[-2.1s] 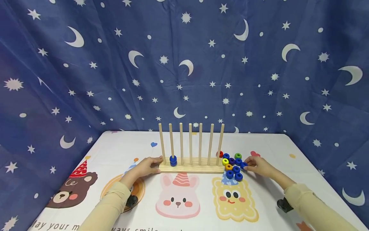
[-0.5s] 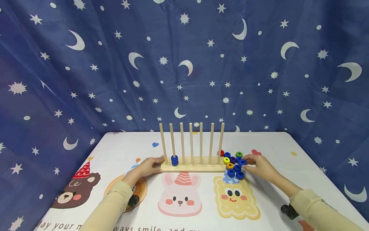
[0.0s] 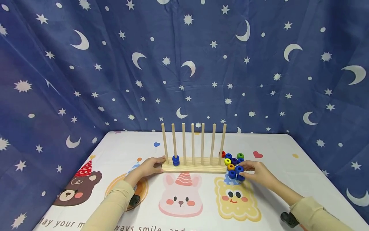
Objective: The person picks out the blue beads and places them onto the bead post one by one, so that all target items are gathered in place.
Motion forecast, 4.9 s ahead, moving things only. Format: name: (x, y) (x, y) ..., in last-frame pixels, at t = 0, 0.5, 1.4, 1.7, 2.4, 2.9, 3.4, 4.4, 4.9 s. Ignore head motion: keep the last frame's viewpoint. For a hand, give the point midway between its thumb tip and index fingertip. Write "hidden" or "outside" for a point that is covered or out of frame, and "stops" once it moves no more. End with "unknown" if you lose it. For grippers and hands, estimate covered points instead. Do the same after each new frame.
blue wooden bead: (239, 169) (228, 171) (212, 170) (206, 168) (195, 154) (189, 143) (182, 134) (172, 121) (174, 138)
right hand: (238, 170) (227, 171) (210, 170) (205, 168) (194, 155) (188, 143) (180, 134) (171, 122) (170, 121)

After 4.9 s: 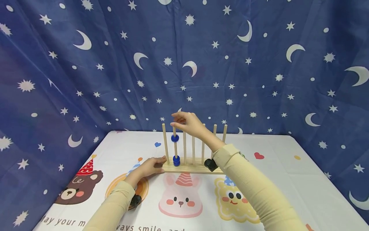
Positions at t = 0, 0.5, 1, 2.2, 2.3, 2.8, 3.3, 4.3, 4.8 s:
blue wooden bead: (175, 138) (176, 155) stops
right hand: (171, 121) (171, 121) (174, 122) (188, 131) (192, 132) (213, 139) (229, 143) (242, 157) (245, 161)

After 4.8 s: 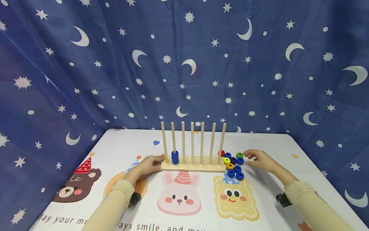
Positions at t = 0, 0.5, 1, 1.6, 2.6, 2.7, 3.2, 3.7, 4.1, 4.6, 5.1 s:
blue wooden bead: (240, 161) (240, 161) (240, 161) (241, 162) (239, 161) (239, 162) (233, 163) (223, 162) (213, 163) (205, 163) (202, 156)
right hand: (243, 159) (239, 161) (239, 163) (240, 164) (237, 162) (236, 162) (231, 162) (221, 162) (211, 161) (203, 163) (201, 156)

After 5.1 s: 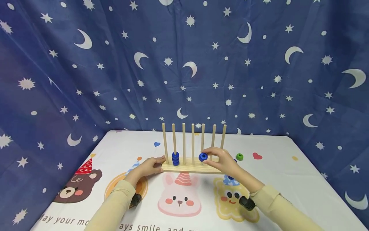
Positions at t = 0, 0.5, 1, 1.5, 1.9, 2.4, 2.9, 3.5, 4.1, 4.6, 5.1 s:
blue wooden bead: (203, 157) (197, 153) (190, 148) (186, 143) (181, 136) (177, 120) (173, 119) (173, 122) (175, 151) stops
right hand: (202, 157) (196, 153) (189, 148) (185, 143) (180, 136) (176, 121) (172, 119) (171, 124) (169, 126) (169, 126) (173, 124)

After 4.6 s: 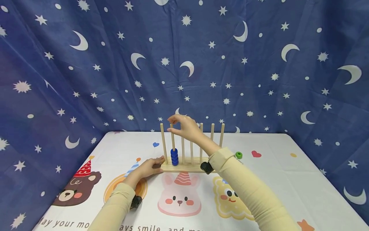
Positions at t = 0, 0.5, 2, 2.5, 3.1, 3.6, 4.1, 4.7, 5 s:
right hand: (167, 126) (171, 124) (188, 127) (195, 132) (211, 142) (219, 151) (232, 159) (241, 174) (242, 179)

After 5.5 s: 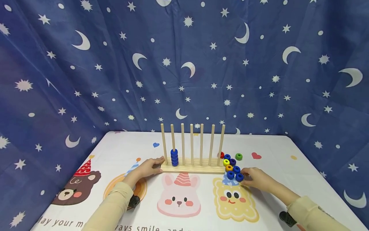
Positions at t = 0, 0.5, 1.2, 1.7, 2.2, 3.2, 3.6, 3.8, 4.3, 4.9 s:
blue wooden bead: (239, 177) (239, 177) (240, 176) (241, 177) (239, 174) (231, 167) (225, 164) (222, 164) (213, 161) (202, 158)
right hand: (239, 181) (238, 180) (238, 179) (240, 179) (237, 177) (229, 167) (224, 165) (221, 165) (213, 161) (201, 158)

